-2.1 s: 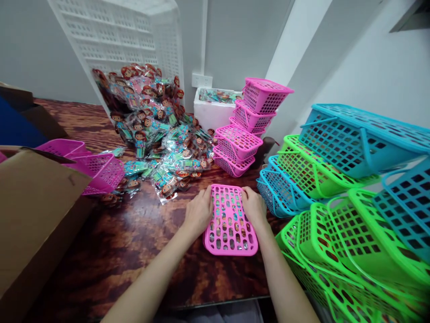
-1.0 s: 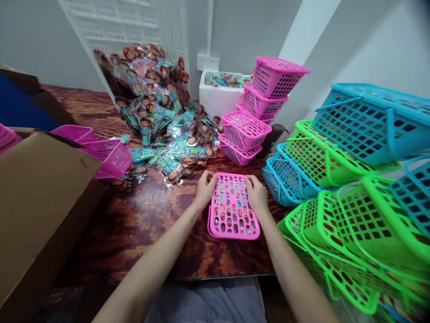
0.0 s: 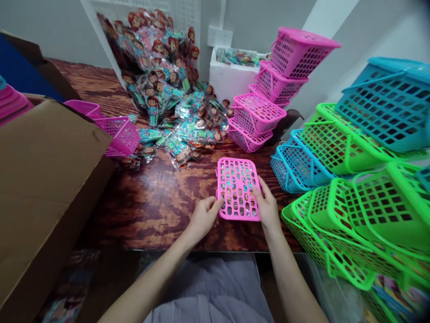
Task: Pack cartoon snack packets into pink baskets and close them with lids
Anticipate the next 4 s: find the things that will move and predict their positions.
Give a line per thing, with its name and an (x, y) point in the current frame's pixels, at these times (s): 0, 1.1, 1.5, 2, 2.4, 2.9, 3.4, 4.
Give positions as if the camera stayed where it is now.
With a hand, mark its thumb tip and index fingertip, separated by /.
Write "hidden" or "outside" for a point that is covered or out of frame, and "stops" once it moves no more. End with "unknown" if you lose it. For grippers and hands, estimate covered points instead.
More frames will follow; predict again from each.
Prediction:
filled pink basket with lid: (238, 188) (234, 192) (233, 194) stops
left hand: (222, 199)/(217, 212) (239, 213)/(235, 231) (238, 214)/(233, 232) (204, 165)/(206, 167) (210, 162)/(212, 167) (226, 159)/(223, 165) (208, 168)/(207, 177) (211, 190)/(207, 196)
right hand: (254, 188)/(258, 178) (265, 206)/(264, 209) (263, 194)/(267, 203) (251, 177)/(249, 173) (240, 165)/(241, 166) (231, 159)/(239, 164) (257, 174)/(256, 184) (254, 195)/(258, 202)

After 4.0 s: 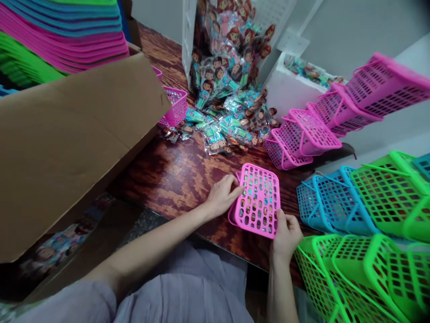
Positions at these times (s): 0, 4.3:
filled pink basket with lid: (258, 200) (340, 106)
empty pink basket: (173, 106) (175, 91)
left hand: (242, 188)/(235, 192) (185, 109)/(181, 103)
right hand: (281, 211)/(280, 219) (318, 136)/(317, 127)

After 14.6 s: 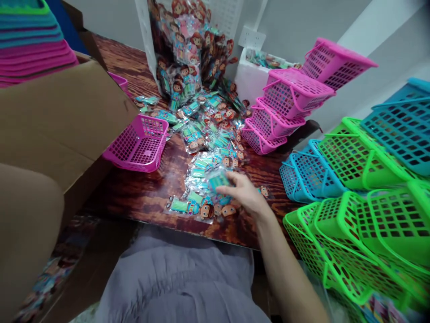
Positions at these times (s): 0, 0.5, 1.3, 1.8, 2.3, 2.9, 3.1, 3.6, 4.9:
bunch of cartoon snack packets: (191, 208) (203, 195) (198, 212) (199, 223) (202, 226) (206, 233) (204, 230) (203, 217) (189, 220)
cartoon snack packet: (219, 181) (216, 193) (226, 208) (226, 203) hidden hidden hidden hidden hidden
small handful of cartoon snack packets: hidden hidden (204, 184) (204, 184) (204, 184) (204, 184) (204, 184) (201, 181) (199, 196)
right hand: (212, 189)/(213, 184) (222, 200)/(213, 193) (231, 213)/(226, 212) (227, 209)/(227, 207) (224, 232)/(209, 215) (226, 232)/(217, 222) (222, 232)/(209, 228) (202, 176)/(203, 166) (206, 192)/(195, 181)

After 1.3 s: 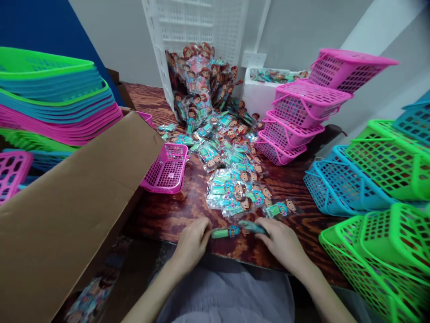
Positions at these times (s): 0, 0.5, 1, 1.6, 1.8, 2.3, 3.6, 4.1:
bunch of cartoon snack packets: (226, 232) (228, 244) (232, 247) (237, 256) (235, 252) (231, 237) (218, 241) (220, 245)
small handful of cartoon snack packets: (227, 202) (227, 202) (227, 202) (227, 202) (227, 202) (224, 198) (224, 215) (231, 218)
left hand: (210, 231)/(211, 234) (219, 238)/(221, 243) (214, 250)/(221, 252) (213, 258)/(222, 255) (215, 254)/(224, 247) (222, 236)/(224, 237) (211, 240)/(214, 241) (210, 242)/(215, 242)
right hand: (260, 233)/(254, 231) (256, 229)/(255, 226) (256, 254)/(237, 235) (259, 255)/(246, 243) (254, 255)/(239, 250) (225, 193)/(224, 183) (230, 210)/(218, 199) (237, 222)/(225, 215)

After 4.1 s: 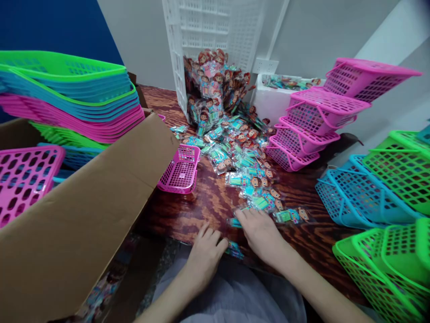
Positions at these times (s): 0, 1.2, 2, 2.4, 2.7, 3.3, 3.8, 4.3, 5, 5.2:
bunch of cartoon snack packets: (232, 249) (243, 246) (244, 245) (242, 242) (242, 242) (241, 243) (243, 243) (241, 244) (244, 243) (250, 243)
left hand: (221, 245)/(226, 246) (221, 252)/(232, 247) (224, 250)/(234, 246) (227, 249)/(235, 244) (226, 250)/(233, 245) (226, 249)/(233, 246) (228, 250)/(235, 247) (226, 252)/(236, 246) (228, 243)/(245, 225) (232, 241)/(248, 229)
right hand: (249, 226)/(236, 219) (265, 241)/(250, 218) (261, 239)/(246, 218) (259, 238)/(254, 235) (259, 238)/(253, 237) (257, 239)/(252, 239) (258, 240)/(245, 232) (257, 246)/(245, 220) (254, 248)/(241, 222) (254, 228)/(248, 229)

